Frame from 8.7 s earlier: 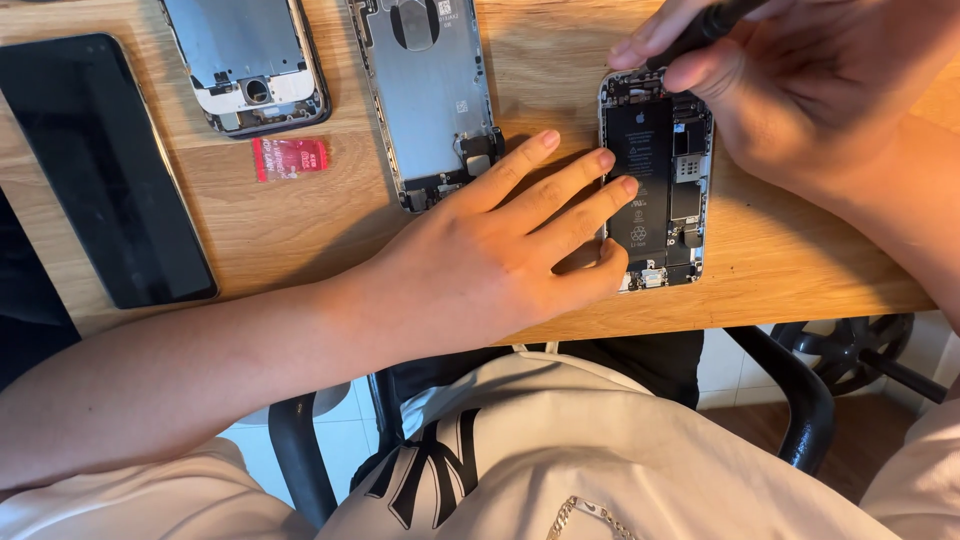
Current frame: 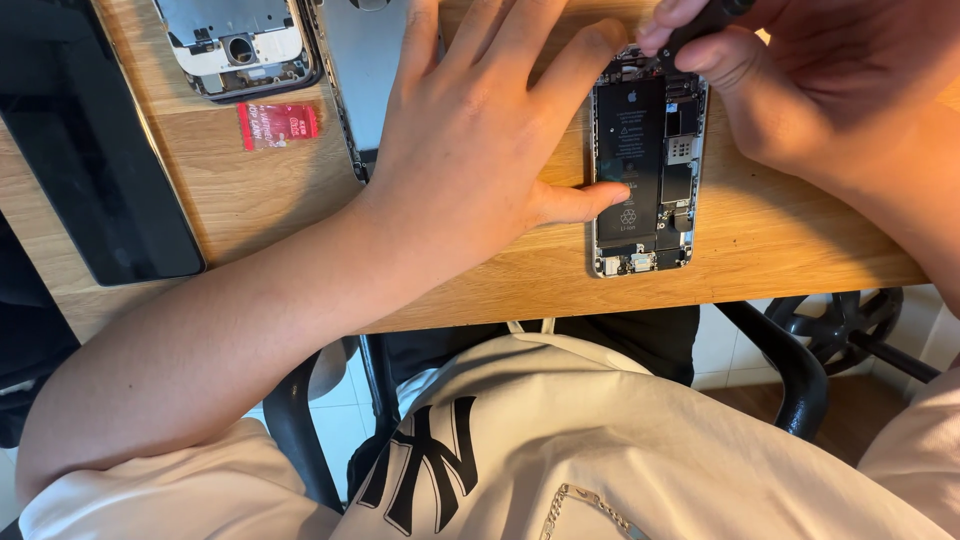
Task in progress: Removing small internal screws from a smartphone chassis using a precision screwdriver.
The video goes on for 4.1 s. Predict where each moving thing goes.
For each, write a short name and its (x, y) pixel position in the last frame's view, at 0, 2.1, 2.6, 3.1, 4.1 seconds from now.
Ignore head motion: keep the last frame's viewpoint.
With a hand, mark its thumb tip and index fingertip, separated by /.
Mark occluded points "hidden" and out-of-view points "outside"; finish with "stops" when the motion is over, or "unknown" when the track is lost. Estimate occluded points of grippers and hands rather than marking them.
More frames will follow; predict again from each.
black precision screwdriver: (702, 25) (711, 37) (704, 32) (696, 26) (684, 35)
left hand: (616, 184)/(603, 38) (631, 122)/(599, 89) (622, 111)/(608, 130) (613, 208)/(584, 17) (603, 217)/(580, 44)
right hand: (682, 15)/(685, 46) (730, 24)/(690, 49) unknown

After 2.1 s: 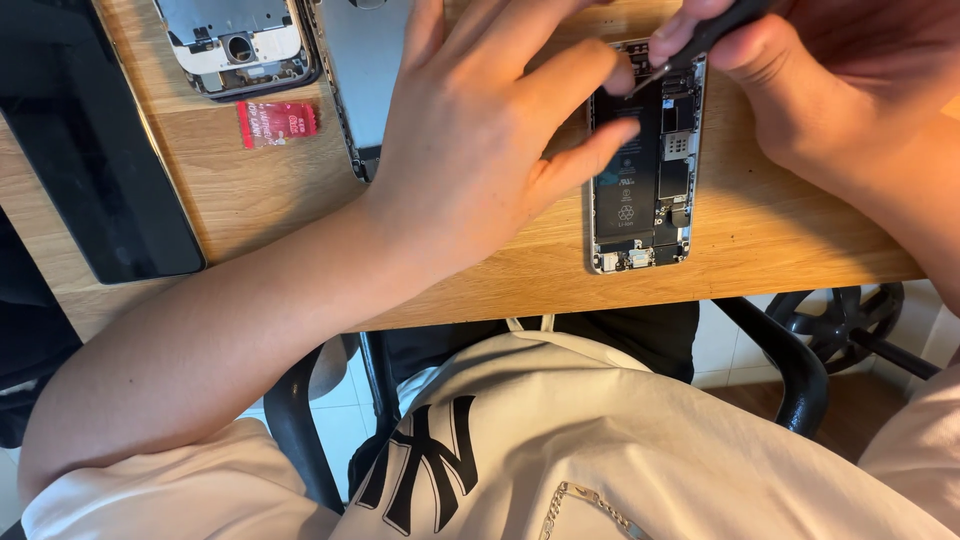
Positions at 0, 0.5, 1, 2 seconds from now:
black precision screwdriver: (708, 35) (700, 29) (693, 24) (682, 33)
left hand: (629, 120)/(597, 86) (620, 109)/(606, 128) (612, 205)/(582, 15) (602, 215)/(578, 43)

